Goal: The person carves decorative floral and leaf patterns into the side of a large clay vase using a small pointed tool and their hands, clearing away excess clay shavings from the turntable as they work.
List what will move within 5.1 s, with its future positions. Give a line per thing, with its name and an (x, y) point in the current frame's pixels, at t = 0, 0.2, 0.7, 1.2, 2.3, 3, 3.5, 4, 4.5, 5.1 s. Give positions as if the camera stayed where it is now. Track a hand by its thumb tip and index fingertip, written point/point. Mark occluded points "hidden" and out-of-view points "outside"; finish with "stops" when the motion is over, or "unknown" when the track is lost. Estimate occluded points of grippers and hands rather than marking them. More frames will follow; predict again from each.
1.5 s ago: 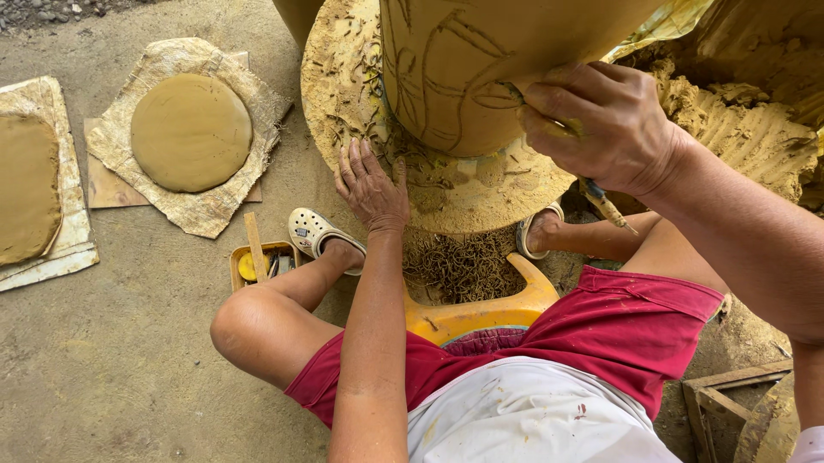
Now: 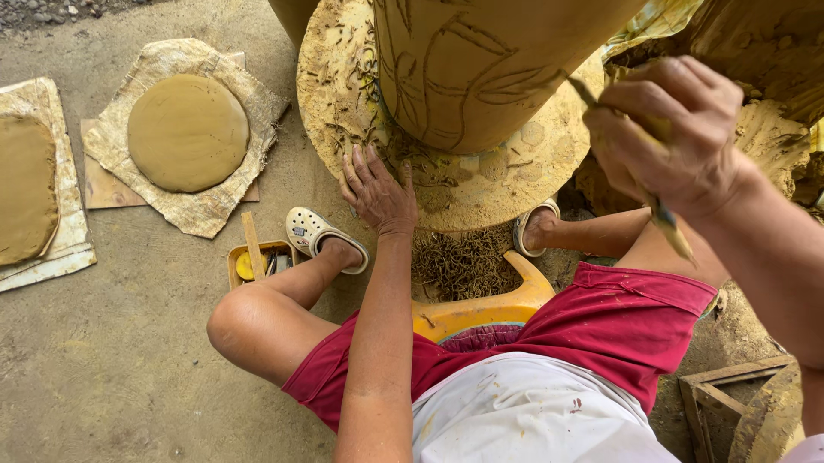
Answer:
small pointed carving tool: (627, 157) (546, 218) (526, 165) (530, 122) (526, 136) (528, 124) (521, 130) (503, 202) (506, 233) (551, 135)
large carved clay vase: (476, 62) (476, 62) (476, 62) (476, 62) (476, 62) (476, 62) (476, 62) (484, 52) (490, 46) (506, 44)
round clay-covered turntable: (453, 103) (453, 103) (453, 103) (453, 103) (453, 103) (453, 103) (453, 103) (462, 109) (466, 111) (477, 115)
left hand: (405, 163)/(366, 146) (409, 165)/(370, 146) (410, 165)/(369, 140) (399, 165)/(365, 145) (406, 165)/(369, 149) (411, 168)/(372, 151) (410, 170)/(373, 151) (449, 186)/(451, 165) (450, 206)/(438, 203) (498, 248)/(478, 199)
right hand: (561, 129)/(573, 127) (517, 213)/(513, 189) (523, 167)/(526, 147) (536, 126)/(542, 123) (530, 148)/(532, 155) (524, 131)/(526, 107) (523, 144)/(521, 123) (504, 202)/(496, 192) (512, 243)/(493, 220) (552, 163)/(559, 119)

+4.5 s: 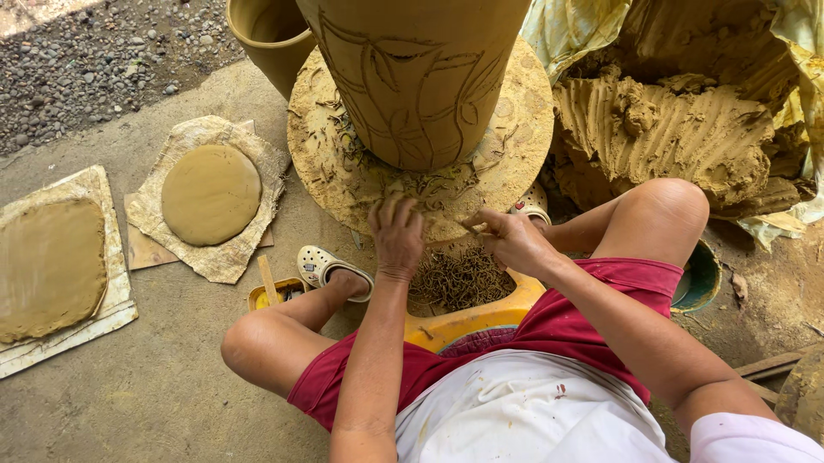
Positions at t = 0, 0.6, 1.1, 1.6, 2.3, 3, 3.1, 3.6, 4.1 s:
small pointed carving tool: (479, 231) (478, 133) (484, 96) (485, 85) (481, 93) (469, 121) (476, 126) (493, 78) (479, 112)
large carved clay vase: (417, 71) (419, 67) (412, 50) (420, 48) stops
left hand: (430, 216)/(419, 215) (480, 249)/(454, 207) (407, 214)/(381, 179) (425, 212)/(392, 183) unknown
right hand: (486, 239)/(466, 221) (484, 157)/(482, 119) (490, 122)/(490, 87) (488, 110)/(490, 78) (483, 114)/(485, 80) (472, 143)/(471, 117) (481, 142)/(478, 115) (500, 106)/(502, 67) (484, 134)/(486, 104)

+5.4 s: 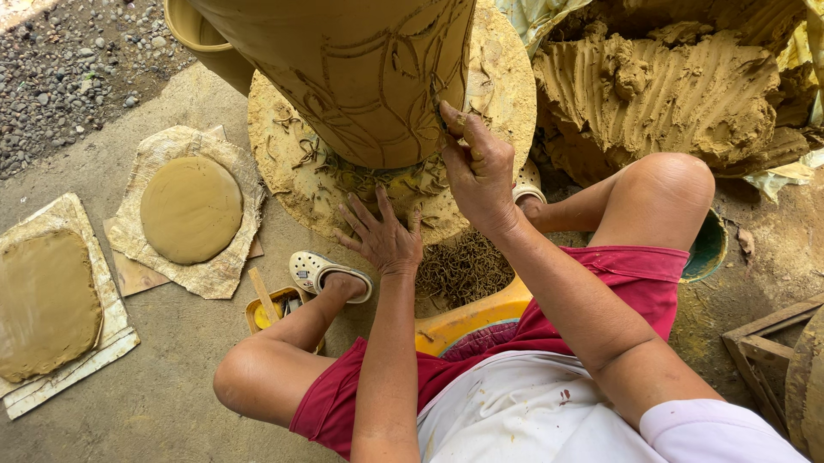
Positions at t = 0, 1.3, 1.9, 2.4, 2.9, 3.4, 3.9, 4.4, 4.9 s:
small pointed carving tool: (440, 118) (494, 232) (438, 124) (427, 93) (422, 78) (433, 188) (424, 89) (445, 174) (457, 210)
large carved clay vase: (358, 67) (371, 112) (370, 119) (358, 126) (358, 126) (358, 126) (363, 100) (361, 102) (365, 94)
round clay-covered turntable: (391, 126) (397, 168) (394, 181) (382, 191) (382, 191) (382, 191) (386, 160) (383, 159) (384, 144)
left hand: (416, 212)/(378, 187) (405, 234)/(372, 217) (424, 245)/(379, 212) (427, 244)/(383, 211) (429, 240)/(387, 211) (402, 223)/(385, 218) (404, 234)/(369, 219) (404, 232)/(373, 210) (388, 234)/(398, 222)
right hand: (447, 142)/(444, 107) (496, 224)/(487, 202) (465, 147)/(452, 135) (484, 99)/(449, 103) (460, 90)/(443, 79) (452, 188)/(428, 183) (454, 100)/(435, 91) (473, 168)/(453, 171) (480, 210)/(461, 201)

